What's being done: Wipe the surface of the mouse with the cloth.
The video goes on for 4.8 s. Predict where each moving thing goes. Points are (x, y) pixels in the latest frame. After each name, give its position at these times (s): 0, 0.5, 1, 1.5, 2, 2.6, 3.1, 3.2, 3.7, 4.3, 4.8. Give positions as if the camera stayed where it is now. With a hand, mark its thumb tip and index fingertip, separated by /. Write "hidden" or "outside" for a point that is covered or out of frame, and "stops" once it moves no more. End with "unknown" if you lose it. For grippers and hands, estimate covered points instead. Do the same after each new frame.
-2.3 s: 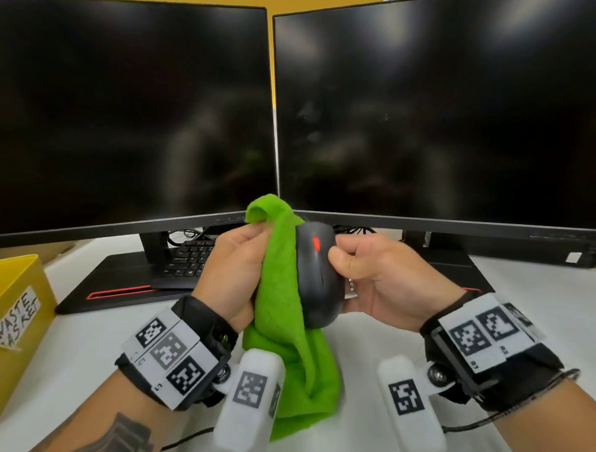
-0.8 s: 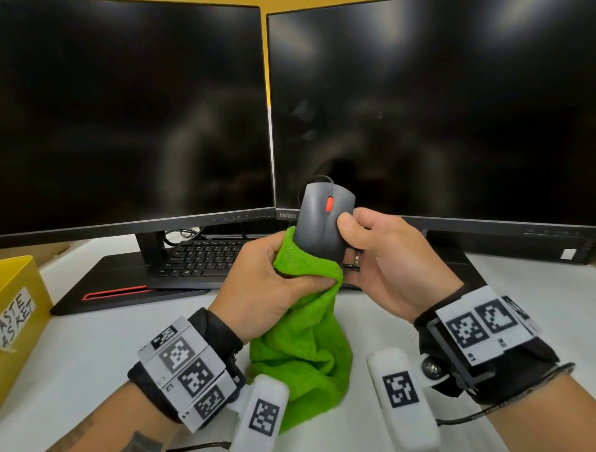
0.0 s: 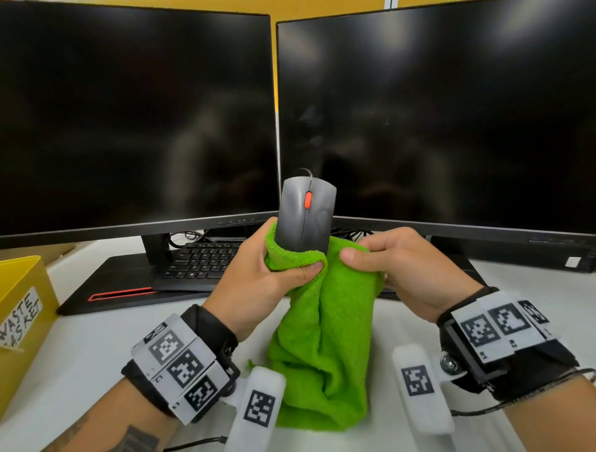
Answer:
black wired mouse with red scroll wheel: (305, 221) (302, 226) (319, 240) (324, 241) (325, 247) (335, 248) (331, 260) (331, 260) (336, 267) (336, 283) (325, 289)
green microfiber cloth: (322, 331) (329, 316) (326, 324) (328, 324) (331, 320) (336, 325) (336, 323) (336, 323) (334, 329) (325, 323) (320, 322)
left hand: (318, 267)/(312, 231) (318, 271)/(311, 237) (326, 289)/(317, 256) (315, 294)/(325, 256) (316, 298)/(321, 259) (328, 262)/(321, 268) (315, 270)/(325, 271) (315, 272)/(327, 271) (315, 265)/(328, 276) (319, 255)/(333, 245) (322, 257)/(317, 247)
right hand: (341, 255)/(338, 270) (359, 259)/(329, 231) (340, 240)/(344, 251) (348, 232)/(358, 261) (355, 243)/(355, 249) (355, 240)/(348, 238) (358, 247)/(346, 245) (358, 247)/(346, 245) (352, 249)/(342, 247) (333, 253)/(315, 243) (327, 252)/(315, 252)

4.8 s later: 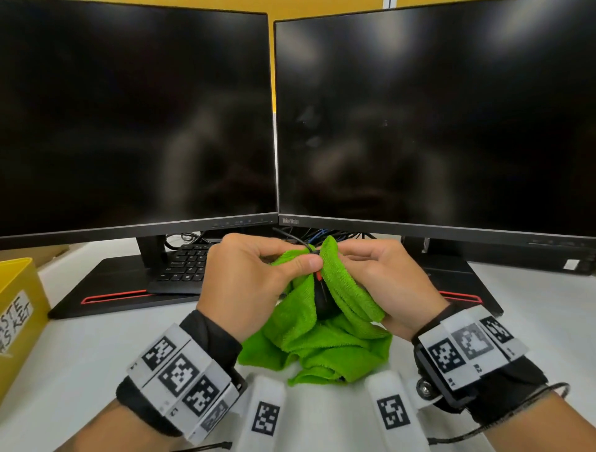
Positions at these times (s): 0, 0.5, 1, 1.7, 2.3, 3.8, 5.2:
black wired mouse with red scroll wheel: (323, 293) (336, 274) (334, 305) (321, 313) (328, 310) (340, 239) (319, 235)
green microfiber cloth: (319, 326) (325, 318) (321, 328) (311, 334) (306, 324) (306, 292) (315, 309)
left hand: (321, 260)/(315, 249) (308, 272)/(317, 237) (320, 276)/(323, 253) (316, 259)/(299, 245) (321, 257)/(325, 269) (273, 214)/(307, 223) (311, 268)/(305, 236)
right hand: (325, 255)/(313, 254) (347, 248)/(332, 241) (330, 258)/(323, 254) (325, 274)/(322, 262) (351, 237)/(347, 217) (340, 262)/(332, 245) (331, 284)/(302, 256)

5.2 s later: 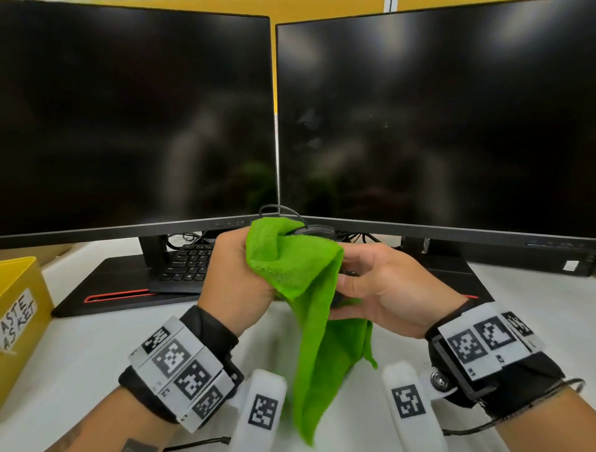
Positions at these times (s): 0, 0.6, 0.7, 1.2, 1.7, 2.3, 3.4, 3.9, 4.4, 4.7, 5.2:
black wired mouse with red scroll wheel: (319, 235) (317, 246) (347, 276) (343, 277) (338, 280) (310, 242) (302, 235) (308, 242) (304, 234) (306, 238) (312, 246)
green microfiber cloth: (315, 308) (313, 307) (313, 305) (316, 303) (311, 304) (309, 308) (303, 300) (295, 304) (299, 301) (297, 302) (304, 290)
left hand: (311, 268)/(305, 236) (305, 266)/(301, 242) (305, 265)/(304, 245) (299, 258)/(301, 246) (306, 263)/(307, 239) (314, 263)/(311, 234) (309, 236)/(304, 231) (316, 286)/(311, 235) (323, 265)/(302, 222) (328, 279)/(307, 229) (312, 241)/(317, 232)
right hand: (331, 284)/(303, 255) (319, 297)/(293, 262) (319, 295)/(294, 262) (319, 286)/(295, 266) (314, 287)/(294, 264) (318, 278)/(297, 250) (321, 276)/(286, 240) (323, 262)/(302, 233) (318, 262)/(299, 233) (322, 261)/(299, 232) (322, 254)/(305, 236)

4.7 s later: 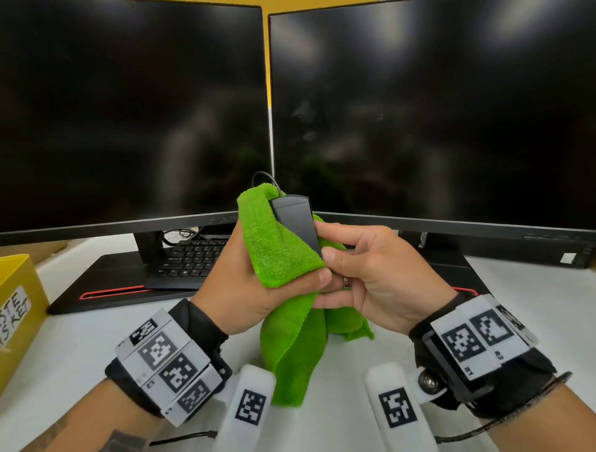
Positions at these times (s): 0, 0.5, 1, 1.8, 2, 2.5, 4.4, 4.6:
black wired mouse with red scroll wheel: (300, 232) (306, 240) (338, 215) (355, 221) (331, 231) (315, 239) (335, 232) (323, 231)
green microfiber cloth: (292, 296) (299, 284) (279, 272) (281, 283) (278, 283) (287, 290) hidden (271, 273)
left hand: (322, 273)/(301, 223) (306, 235)/(311, 226) (251, 254)/(270, 220) (268, 217)/(276, 257) (275, 211)/(281, 248) (283, 217)/(289, 204) unknown
right hand: (316, 255)/(293, 226) (316, 248)/(299, 230) (359, 220)/(342, 198) (365, 200)/(320, 210) (344, 235)/(311, 212) (310, 268)/(287, 221) (364, 238)/(302, 220) (341, 244)/(300, 209)

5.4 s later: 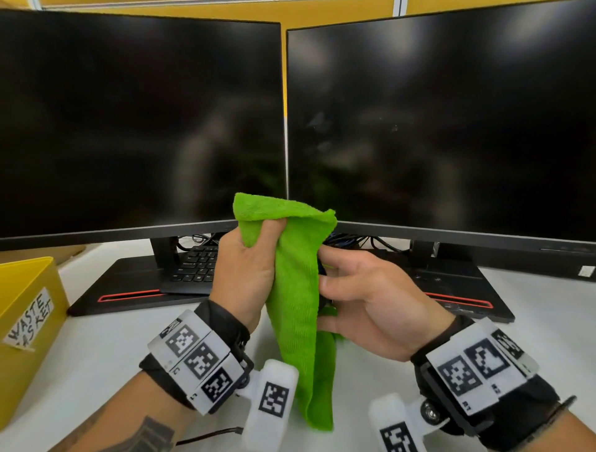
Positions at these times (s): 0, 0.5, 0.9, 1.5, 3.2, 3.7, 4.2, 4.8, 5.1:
black wired mouse with red scroll wheel: (323, 284) (312, 287) (304, 290) (291, 293) (357, 223) (331, 208) (326, 221) (320, 237) (316, 245)
green microfiber cloth: (297, 289) (291, 276) (312, 297) (251, 260) (292, 274) (316, 278) (306, 285) (303, 295) (300, 295)
left hand: (283, 212)/(295, 226) (265, 202)/(281, 227) (307, 229)/(307, 228) (222, 185)/(241, 212) (282, 214)/(307, 210) (334, 240)/(316, 204) (298, 209)/(305, 237) (301, 215)/(293, 256) (283, 219)/(299, 252)
right hand: (308, 287)/(280, 267) (290, 305)/(276, 287) (300, 303)/(293, 292) (295, 316)/(262, 299) (387, 232)/(343, 210) (327, 274)/(313, 233) (321, 279)/(312, 271) (308, 279)/(300, 280) (307, 279)/(308, 254)

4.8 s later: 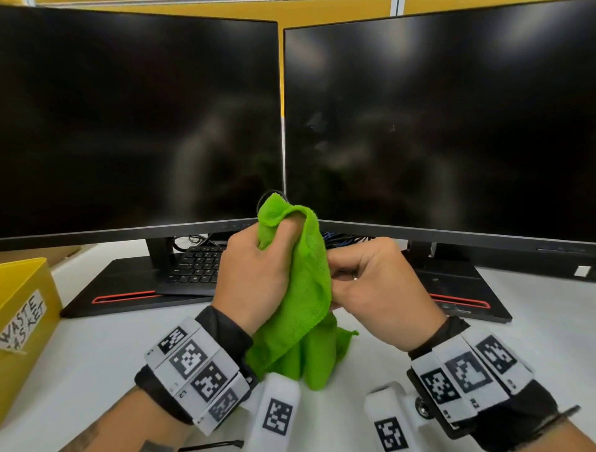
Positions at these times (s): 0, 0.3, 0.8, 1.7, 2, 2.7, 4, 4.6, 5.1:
black wired mouse with red scroll wheel: (317, 237) (314, 246) (342, 241) (334, 256) (334, 257) (331, 238) hidden (326, 221) (305, 218)
green microfiber cloth: (301, 296) (297, 296) (311, 288) (297, 278) (294, 280) (293, 278) (313, 277) (302, 290) (300, 298)
left hand: (298, 215)/(290, 257) (281, 219)/(296, 252) (330, 273)/(323, 225) (297, 241)/(294, 217) (288, 222)/(294, 217) (315, 231)/(318, 220) (324, 235)/(313, 211) (307, 222)/(314, 219) (301, 228)/(302, 230)
right hand: (305, 279)/(297, 281) (304, 280)/(305, 255) (360, 237)/(322, 233) (348, 248)/(310, 243) (343, 250)/(307, 241) (347, 240)/(313, 234) (335, 247)/(312, 242) (322, 244)/(342, 227) (310, 267)/(323, 251)

